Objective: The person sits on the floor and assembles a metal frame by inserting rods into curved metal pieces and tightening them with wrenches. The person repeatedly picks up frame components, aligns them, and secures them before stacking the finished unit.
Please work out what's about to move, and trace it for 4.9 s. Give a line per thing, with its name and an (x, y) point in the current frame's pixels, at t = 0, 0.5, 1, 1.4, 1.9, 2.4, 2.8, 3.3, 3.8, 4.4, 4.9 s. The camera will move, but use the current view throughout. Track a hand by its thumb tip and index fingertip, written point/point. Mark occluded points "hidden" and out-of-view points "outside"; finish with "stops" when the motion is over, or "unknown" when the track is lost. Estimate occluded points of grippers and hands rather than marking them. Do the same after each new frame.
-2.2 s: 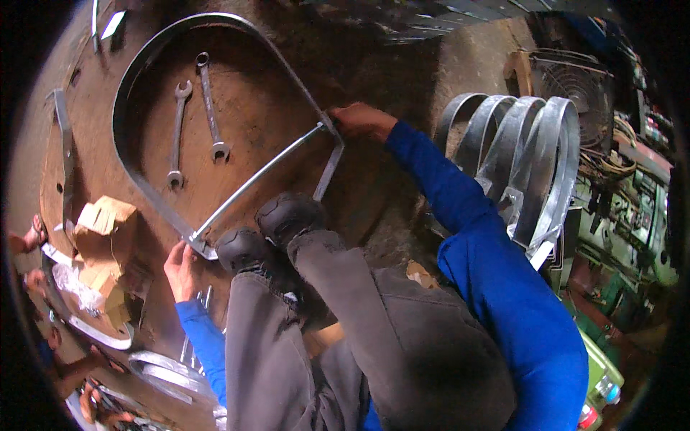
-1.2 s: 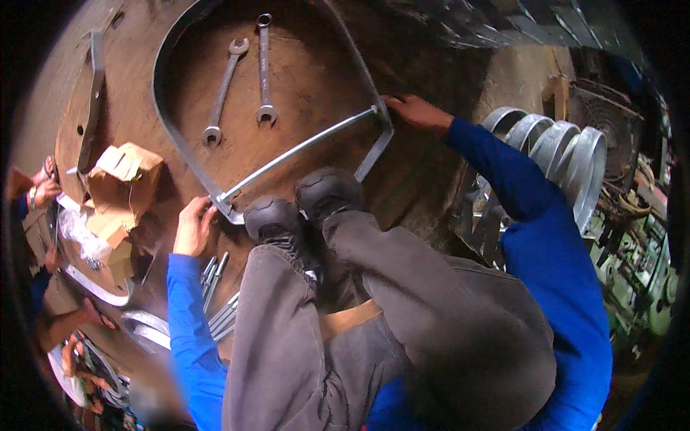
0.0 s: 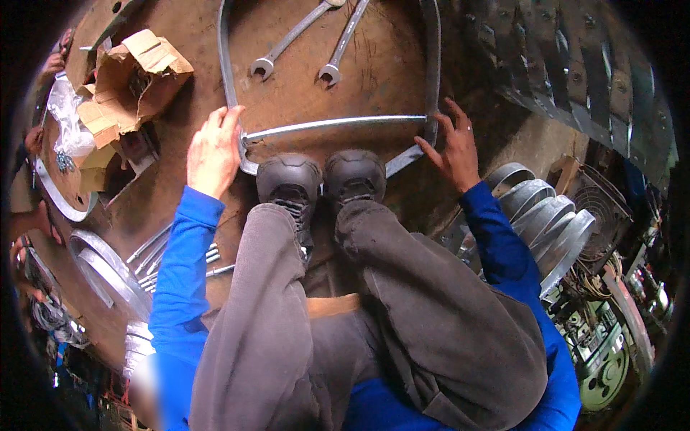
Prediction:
double open-ended wrench: (295, 32) (295, 32) (295, 32) (295, 32) (308, 24) (149, 139) (176, 135) (209, 105) (206, 132) (200, 146) (208, 165)
combination wrench with ring end: (347, 34) (347, 34) (347, 34) (346, 33) (389, 29) (337, 95) (291, 121) (268, 156) (265, 77) (260, 80) (255, 188)
left hand: (243, 135)/(240, 115) (245, 139)/(240, 128) (252, 144)/(245, 134) (275, 52)/(250, 49) (314, 36)/(298, 32) (170, 124)/(173, 113) (194, 128)/(195, 121) (219, 111)/(224, 110) (221, 135)/(227, 134) (217, 142)/(223, 140) (222, 156)/(230, 155)
right hand: (421, 138)/(433, 116) (423, 130)/(427, 105) (391, 85)/(402, 74) (340, 27)/(361, 33) (377, 29)/(385, 27) (330, 88)/(327, 84) (287, 120)/(287, 113) (259, 164)/(253, 154) (260, 62)/(264, 79) (258, 65)/(261, 86) (270, 200)/(253, 192)

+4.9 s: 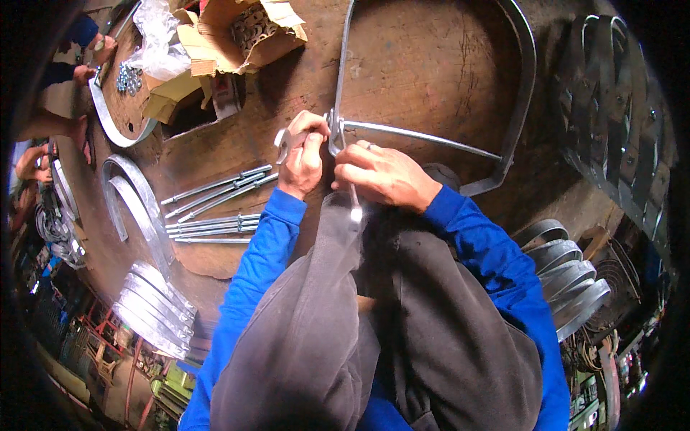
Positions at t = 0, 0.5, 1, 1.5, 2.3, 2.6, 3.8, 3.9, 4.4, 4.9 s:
double open-ended wrench: (302, 135) (318, 173) (295, 85) (323, 70) (299, 178) (288, 101) (293, 168) (302, 173) (310, 179) (314, 175)
combination wrench with ring end: (348, 172) (383, 76) (361, 169) (330, 185) (327, 186) (327, 187) (326, 186) (328, 182) (330, 123) (401, 49)
left hand: (318, 132)/(324, 133) (327, 176)/(335, 174) (308, 85)/(320, 92) (334, 59)/(340, 71) (300, 175)/(311, 160) (310, 87)/(315, 95) (303, 157)/(318, 152) (307, 172)/(319, 162) (319, 172)/(325, 163) (323, 169)/(328, 166)
right hand: (353, 188)/(341, 175) (387, 55)/(378, 72) (350, 178)/(350, 162) (338, 198)/(334, 188) (334, 197)/(328, 188) (334, 197)/(328, 188) (334, 198)/(328, 187) (334, 195)/(328, 183) (332, 129)/(331, 110) (402, 32)/(397, 42)

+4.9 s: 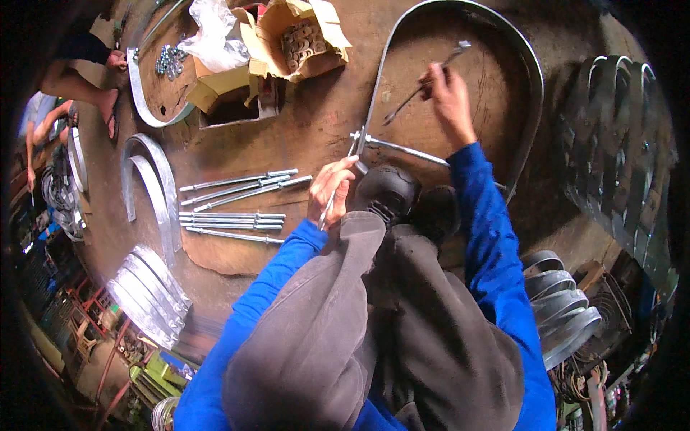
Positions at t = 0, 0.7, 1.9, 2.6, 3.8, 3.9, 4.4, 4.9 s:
double open-ended wrench: (337, 183) (343, 186) (346, 184) (340, 177) (503, 142) (509, 142) (512, 178) (499, 192)
combination wrench with ring end: (427, 82) (368, 176) (398, 131) (392, 90) (515, 226) (505, 228) (522, 221) (525, 153)
left hand: (347, 179)/(351, 177) (356, 178)/(355, 175) (358, 175)/(358, 175) (351, 165)/(352, 167) (520, 132)/(497, 142) (526, 135)/(500, 145) (528, 179)/(513, 177) (515, 195)/(502, 195)
right hand: (429, 67)/(424, 75) (373, 192)/(363, 177) (390, 130)/(393, 126) (395, 73)/(399, 75) (507, 221)/(516, 220) (495, 229)/(506, 228) (520, 209)/(519, 204) (535, 143)/(538, 134)

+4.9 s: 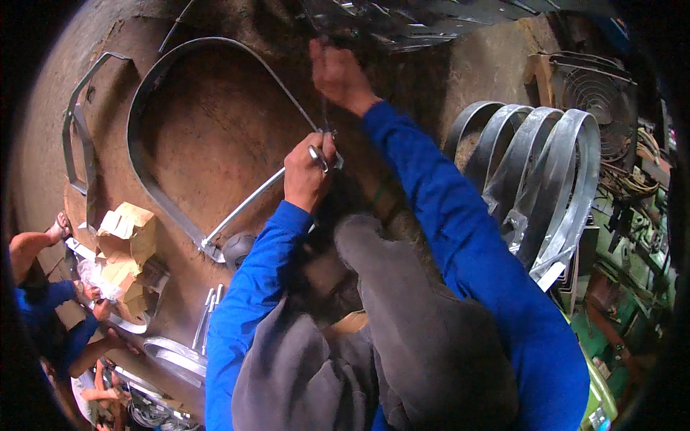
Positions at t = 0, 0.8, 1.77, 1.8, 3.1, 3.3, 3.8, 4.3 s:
double open-ended wrench: (318, 155) (325, 160) (332, 157) (334, 156) (348, 148) (341, 133) (334, 134) (159, 223)
combination wrench with ring end: (321, 81) (314, 78) (355, 103) (360, 107) (295, 102) (294, 80) (301, 67) (341, 62)
left hand: (335, 138)/(328, 151) (336, 144)/(330, 154) (339, 145)/(336, 149) (341, 144)/(337, 147) (347, 150)/(344, 135) (342, 139)/(339, 140) (336, 133)/(336, 137) (165, 204)/(178, 224)
right hand: (317, 63)/(312, 52) (300, 68)/(300, 61) (346, 81)/(344, 82) (352, 91)/(350, 95) (259, 97)/(301, 11) (245, 63)/(278, 4) (259, 46)/(287, 31) (309, 6)/(313, 10)

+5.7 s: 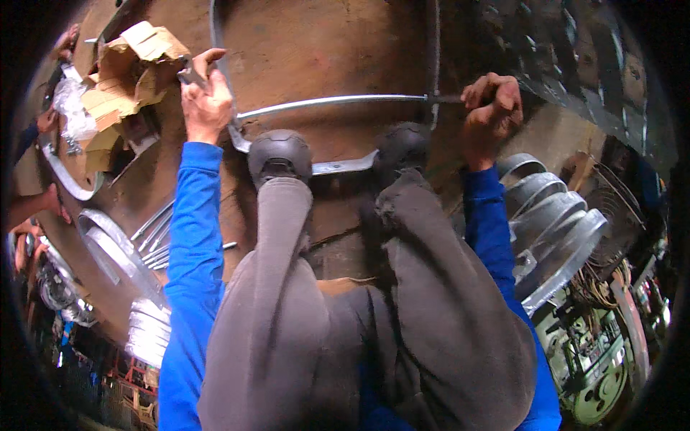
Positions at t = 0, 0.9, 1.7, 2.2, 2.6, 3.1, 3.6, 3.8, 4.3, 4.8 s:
double open-ended wrench: (207, 88) (226, 55) (229, 53) (240, 55) (227, 40) (224, 48) (203, 54) (211, 60) (206, 66) (206, 75)
combination wrench with ring end: (474, 99) (476, 102) (469, 154) (466, 159) (455, 149) (498, 148) (489, 124) (486, 112) (488, 92) (486, 90)
left hand: (219, 69)/(220, 52) outside outside outside outside/(223, 7) outside outside/(193, 5) outside/(203, 11) (192, 9)/(206, 29) (190, 17)/(197, 37)
right hand: (515, 86)/(485, 94) (511, 87)/(487, 95) (474, 175)/(463, 176) (477, 176)/(459, 180) (475, 162)/(456, 168) (557, 152)/(527, 172) (530, 117)/(505, 136) (522, 93)/(499, 116) (530, 78)/(494, 80) (522, 61)/(498, 74)

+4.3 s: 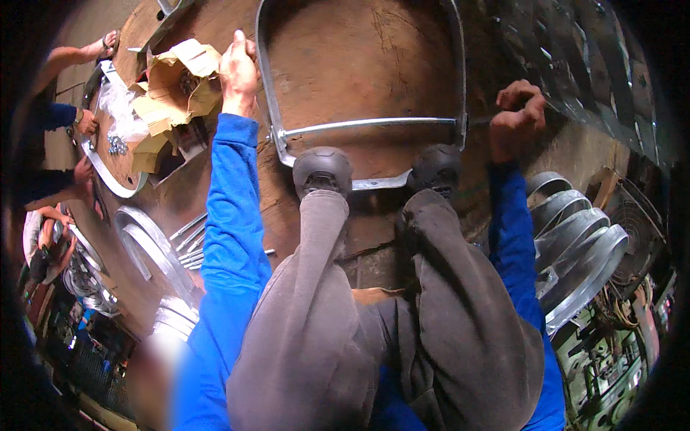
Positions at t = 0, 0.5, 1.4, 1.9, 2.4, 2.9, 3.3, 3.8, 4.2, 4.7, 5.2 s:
D-shaped metal frame with cross rod: (369, 122) (369, 122) (369, 122) (369, 122) (364, 117) (452, 18) outside (555, 364) (551, 333) (550, 319) (542, 369)
double open-ended wrench: (252, 86) (254, 95) (212, 102) (301, 71) (390, 58) stops
combination wrench with ring end: (505, 113) (504, 111) (499, 68) (385, 64) stops
left hand: (236, 32)/(251, 52) (235, 41)/(243, 60) (201, 69)/(208, 86) outside (310, 130)/(297, 129) unknown
right hand: (542, 97)/(511, 101) (536, 80)/(516, 94) (517, 43)/(502, 49) (421, 70)/(434, 66) (387, 115)/(400, 109) (536, 160)/(485, 125) (542, 424)/(546, 410) (546, 361)/(546, 354) (541, 332)/(538, 327) (539, 331)/(540, 329) (463, 372)/(469, 358)

